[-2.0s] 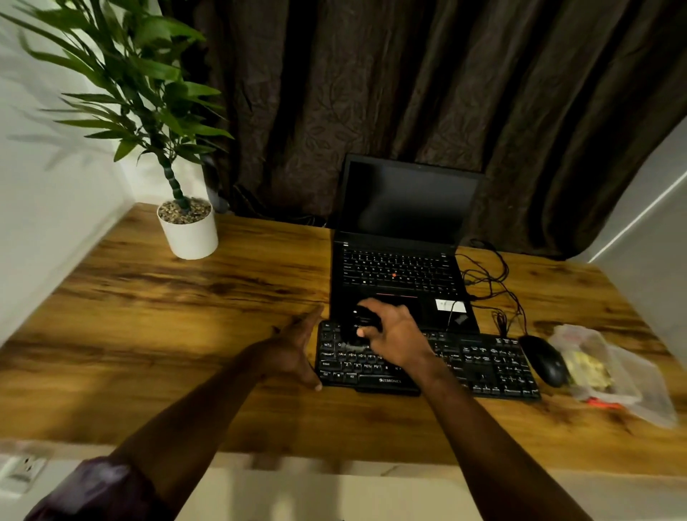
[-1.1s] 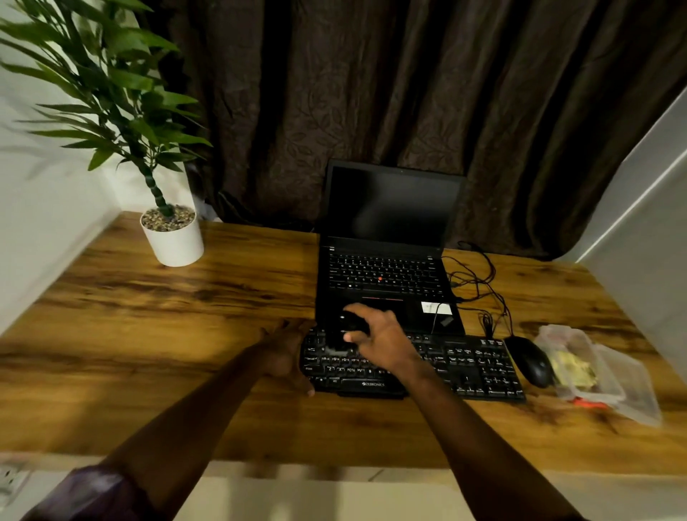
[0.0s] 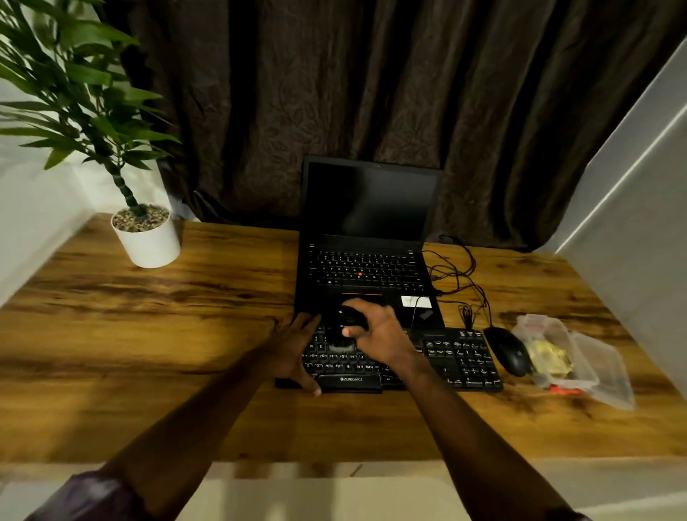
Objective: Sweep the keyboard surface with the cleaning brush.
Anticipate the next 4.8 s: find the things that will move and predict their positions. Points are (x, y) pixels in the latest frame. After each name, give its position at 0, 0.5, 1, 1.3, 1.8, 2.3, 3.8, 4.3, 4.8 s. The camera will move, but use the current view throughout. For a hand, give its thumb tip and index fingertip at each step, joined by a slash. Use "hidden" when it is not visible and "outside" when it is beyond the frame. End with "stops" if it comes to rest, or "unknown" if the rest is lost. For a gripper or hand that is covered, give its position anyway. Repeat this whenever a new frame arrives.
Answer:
black cleaning brush: (345, 323) (372, 323) (393, 326) (370, 323) (391, 328) (423, 327) (393, 329) (395, 330) (424, 330)
left hand: (320, 394)/(319, 312) (321, 399)/(326, 311) (318, 404)/(324, 310) (325, 408)/(330, 311) (346, 408)/(346, 314) (361, 402)/(357, 315) (365, 402)/(360, 312) (366, 403)/(359, 312) (356, 405)/(358, 313)
right hand: (345, 332)/(337, 304) (378, 333)/(369, 307) (399, 335)/(389, 309) (370, 333)/(360, 305) (395, 338)/(382, 313) (433, 339)/(423, 311) (396, 337)/(385, 312) (398, 340)/(388, 312) (429, 344)/(420, 311)

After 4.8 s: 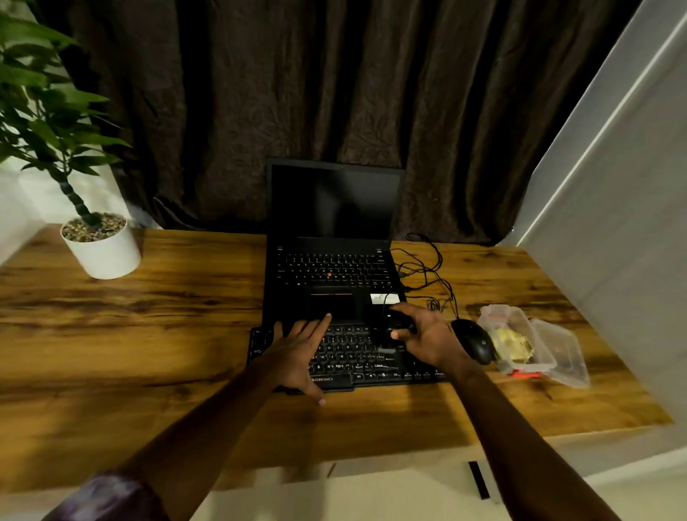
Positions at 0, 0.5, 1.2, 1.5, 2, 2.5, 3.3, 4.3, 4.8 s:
black cleaning brush: (391, 325) (403, 329) (394, 333) (385, 333) (363, 331) (352, 334) (328, 331) (318, 335) (308, 339)
left hand: (327, 404)/(326, 313) (301, 406)/(315, 312) (280, 404)/(288, 310) (275, 405)/(278, 311) (262, 402)/(256, 311) (262, 402)/(252, 312) (263, 402)/(248, 314) stops
right hand: (396, 339)/(386, 306) (415, 344)/(406, 315) (402, 345)/(391, 317) (392, 346)/(384, 318) (370, 345)/(361, 315) (360, 345)/(349, 319) (333, 342)/(326, 313) (326, 344)/(314, 317) (312, 349)/(308, 319)

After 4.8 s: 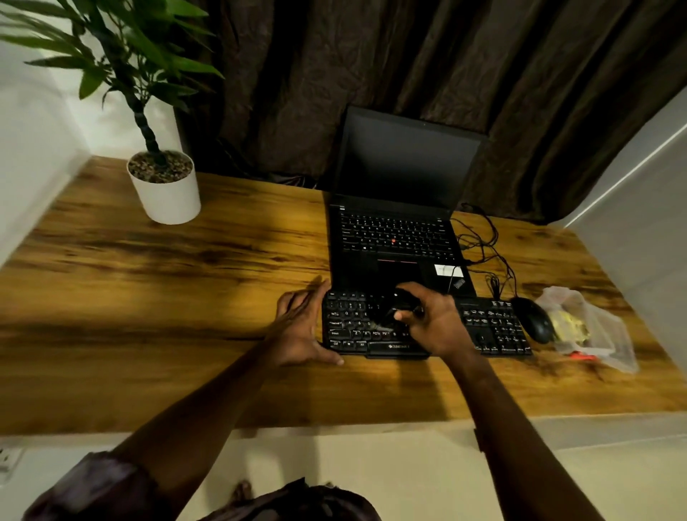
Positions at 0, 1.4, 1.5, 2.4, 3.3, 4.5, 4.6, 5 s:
black cleaning brush: (394, 307) (354, 307) (334, 313) (370, 312) (352, 313) (353, 312) (367, 311) (377, 313)
right hand: (398, 318)/(394, 287) (361, 318)/(352, 289) (343, 321)/(332, 296) (376, 321)/(373, 293) (355, 321)/(353, 293) (355, 319)/(350, 291) (367, 321)/(365, 289) (378, 320)/(373, 291)

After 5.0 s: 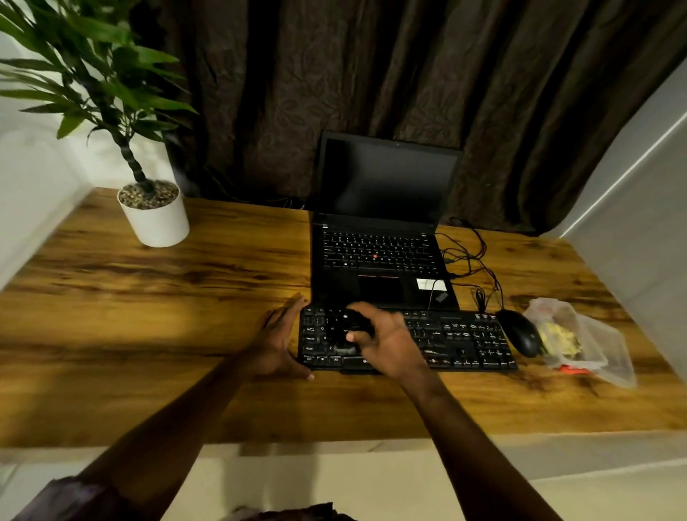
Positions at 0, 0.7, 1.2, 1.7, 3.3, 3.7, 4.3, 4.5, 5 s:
black cleaning brush: (348, 328) (345, 327) (384, 330) (415, 331) (424, 331) (430, 333) (435, 335) (438, 334) (440, 340)
right hand: (349, 335)/(344, 306) (346, 337)/(341, 309) (385, 338)/(382, 309) (421, 342)/(417, 313) (429, 341)/(424, 310) (433, 342)/(430, 313) (442, 347)/(433, 316) (444, 345)/(437, 312) (448, 353)/(440, 322)

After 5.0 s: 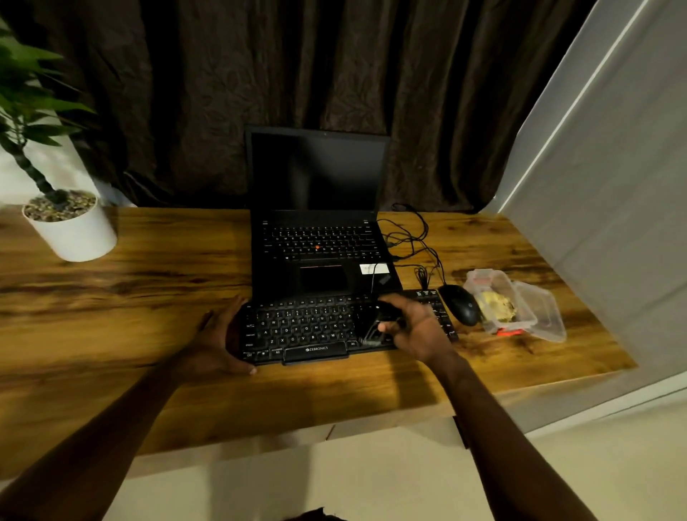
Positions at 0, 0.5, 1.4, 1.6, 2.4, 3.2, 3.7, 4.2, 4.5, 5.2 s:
black cleaning brush: (378, 319) (366, 325) (345, 324) (347, 324) (284, 328) (259, 331) (238, 333) (239, 332) (277, 328) (376, 322)
left hand: (255, 374)/(243, 294) (253, 375)/(245, 294) (256, 372)/(238, 300) (257, 377)/(238, 295) (256, 373)/(240, 294) (256, 372)/(238, 292) (251, 372)/(238, 292) (256, 372)/(238, 291) (257, 371)/(243, 291) (278, 369)/(252, 293)
right hand: (386, 331)/(376, 301) (372, 336)/(361, 305) (352, 333)/(341, 304) (352, 335)/(339, 305) (283, 338)/(275, 306) (265, 340)/(259, 311) (237, 338)/(236, 313) (244, 340)/(234, 312) (282, 335)/(276, 306) (382, 333)/(377, 304)

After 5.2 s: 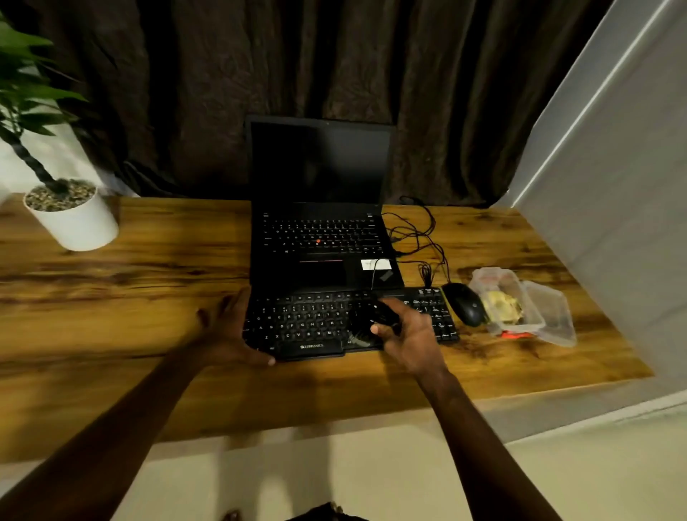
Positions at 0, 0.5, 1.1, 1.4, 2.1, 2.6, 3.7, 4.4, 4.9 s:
black cleaning brush: (372, 321) (433, 321) (424, 318) (471, 311) (462, 312) (465, 310) (449, 310) (415, 315) (409, 311)
left hand: (272, 364)/(249, 287) (384, 362)/(365, 285) (381, 356)/(363, 284) stops
right hand: (378, 333)/(374, 303) (436, 331)/(436, 303) (434, 327)/(426, 297) (483, 335)/(474, 298) (468, 325)/(461, 296) (472, 324)/(469, 295) (451, 318)/(442, 288) (426, 322)/(415, 295) (411, 318)/(401, 289)

